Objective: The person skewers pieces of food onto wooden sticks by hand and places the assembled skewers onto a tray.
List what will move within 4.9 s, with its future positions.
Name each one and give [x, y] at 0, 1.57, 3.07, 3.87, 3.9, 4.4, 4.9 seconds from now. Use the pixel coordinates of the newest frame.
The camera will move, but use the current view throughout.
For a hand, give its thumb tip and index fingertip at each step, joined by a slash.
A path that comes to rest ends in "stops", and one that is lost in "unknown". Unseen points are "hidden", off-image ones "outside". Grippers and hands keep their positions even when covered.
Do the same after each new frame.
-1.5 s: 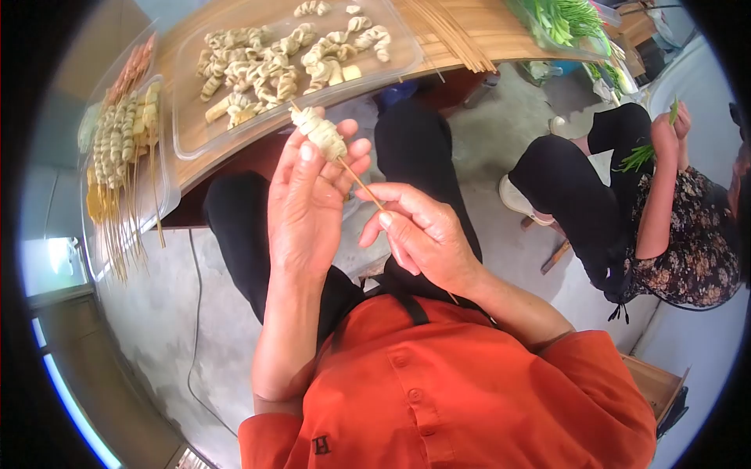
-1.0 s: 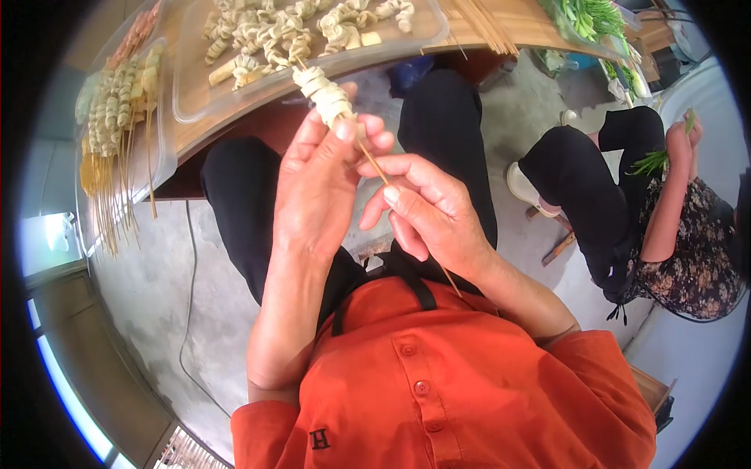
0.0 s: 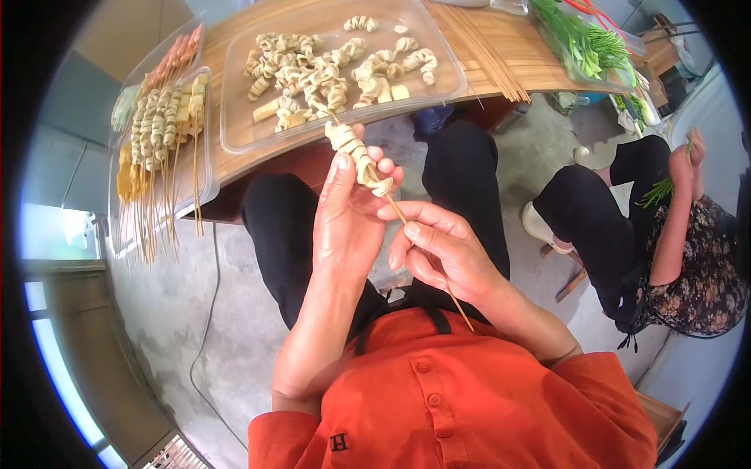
wooden skewer with spiral gluten: [373, 178] [367, 184] [366, 162] [354, 156] [354, 156] [351, 162] [357, 163]
left hand: [339, 157]/[359, 133] [311, 137]/[327, 114] [358, 170]/[363, 142] [344, 174]/[354, 160] [345, 173]/[355, 160] [352, 179]/[356, 164] [339, 162]/[349, 155]

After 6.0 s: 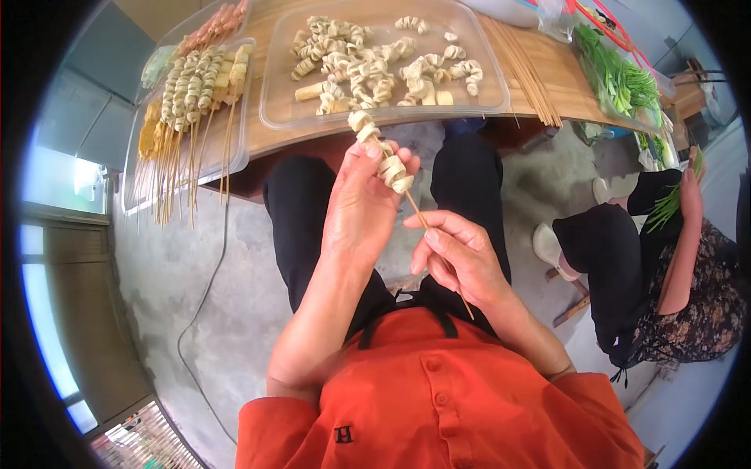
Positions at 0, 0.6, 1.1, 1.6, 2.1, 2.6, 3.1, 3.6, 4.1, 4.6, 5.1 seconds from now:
wooden skewer with spiral gluten: [394, 174] [389, 181] [392, 185] [395, 176] [393, 178] [389, 166] [387, 160] [393, 158] [387, 161] [379, 155] [371, 164]
left hand: [361, 146]/[378, 139] [343, 134]/[364, 130] [338, 125]/[359, 123] [334, 124]/[357, 112] [344, 127]/[359, 106] [348, 138]/[373, 119] [377, 158]/[383, 129] [386, 166]/[392, 134] [390, 178]/[389, 143] [372, 157]/[375, 135] [317, 124]/[326, 102]
right hand: [434, 230]/[408, 226] [432, 237]/[407, 231] [436, 238]/[412, 231] [434, 237]/[411, 229] [433, 237]/[410, 227] [426, 222]/[403, 214] [425, 223]/[402, 215] [426, 217]/[402, 207] [419, 216]/[396, 205] [411, 222]/[400, 197] [406, 229]/[393, 207]

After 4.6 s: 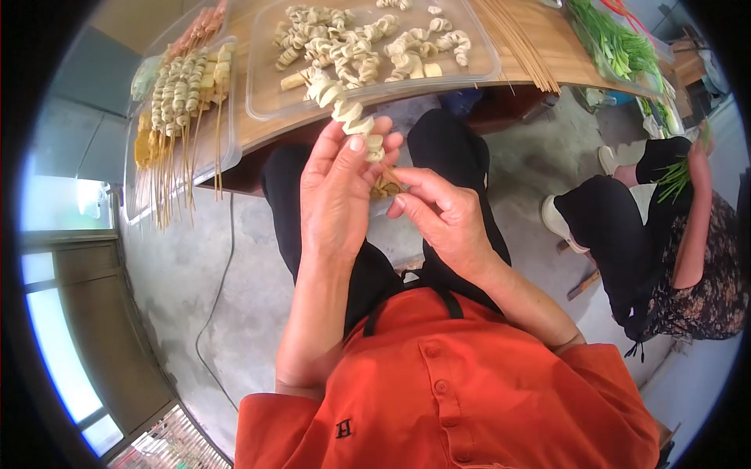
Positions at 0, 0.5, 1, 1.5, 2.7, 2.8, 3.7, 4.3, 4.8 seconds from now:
wooden skewer with spiral gluten: [364, 132] [359, 144] [349, 145] [347, 144] [355, 137] [355, 134] [341, 115] [342, 68] [180, 66]
left hand: [355, 136]/[358, 113] [295, 109]/[303, 86] [290, 116]/[293, 91] [312, 119]/[308, 87] [326, 114]/[330, 90] [318, 111]/[326, 87] [352, 139]/[341, 111] [389, 193]/[389, 181] [179, 161]/[182, 155]
right hand: [405, 199]/[391, 174] [399, 207]/[384, 185] [389, 214]/[376, 188] [389, 211]/[377, 188] [394, 202]/[382, 178] [396, 202]/[384, 179] [381, 180]/[370, 159] [368, 130]/[347, 114] [401, 155]/[381, 145]

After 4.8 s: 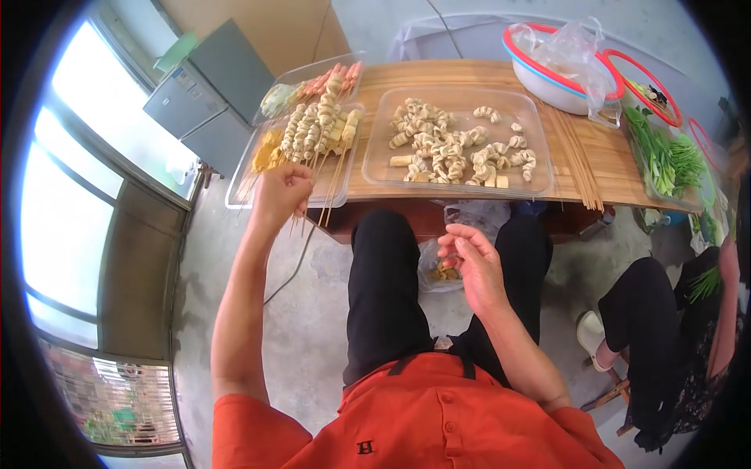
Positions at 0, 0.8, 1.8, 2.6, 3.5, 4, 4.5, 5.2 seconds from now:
wooden skewer with spiral gluten: [325, 117] [323, 137] stops
bare wooden skewer: hidden hidden hidden hidden hidden [576, 155] [594, 195] [542, 251]
left hand: [310, 185]/[312, 183] [361, 165]/[354, 156] [473, 251]/[475, 239] [470, 231]/[473, 223] [482, 241]/[485, 233] [480, 242]/[482, 233] [478, 240]/[480, 232] [465, 152]/[466, 144]
right hand: [460, 239]/[450, 228] [474, 250]/[465, 243] [470, 262]/[460, 263] [572, 205]/[573, 195] [583, 169]/[589, 161] [581, 164]/[584, 168] [592, 191]/[587, 196] [548, 236]/[529, 234]

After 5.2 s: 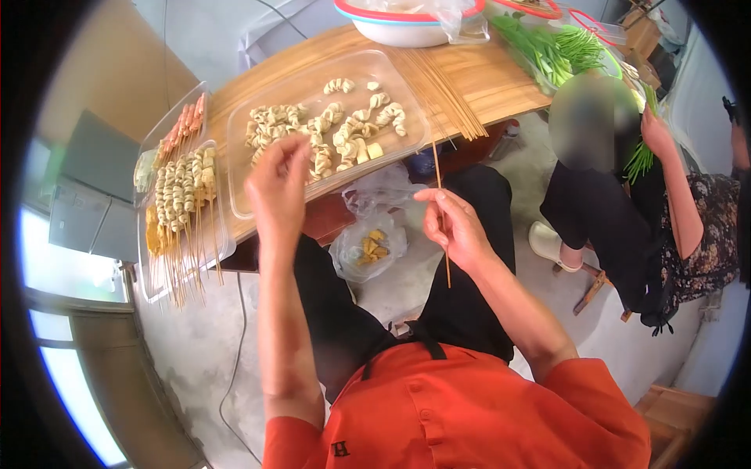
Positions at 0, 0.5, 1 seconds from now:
bare wooden skewer: [441, 211] [455, 205] [452, 199]
left hand: [307, 151]/[307, 141] [337, 111]/[333, 94] [337, 88]/[342, 80]

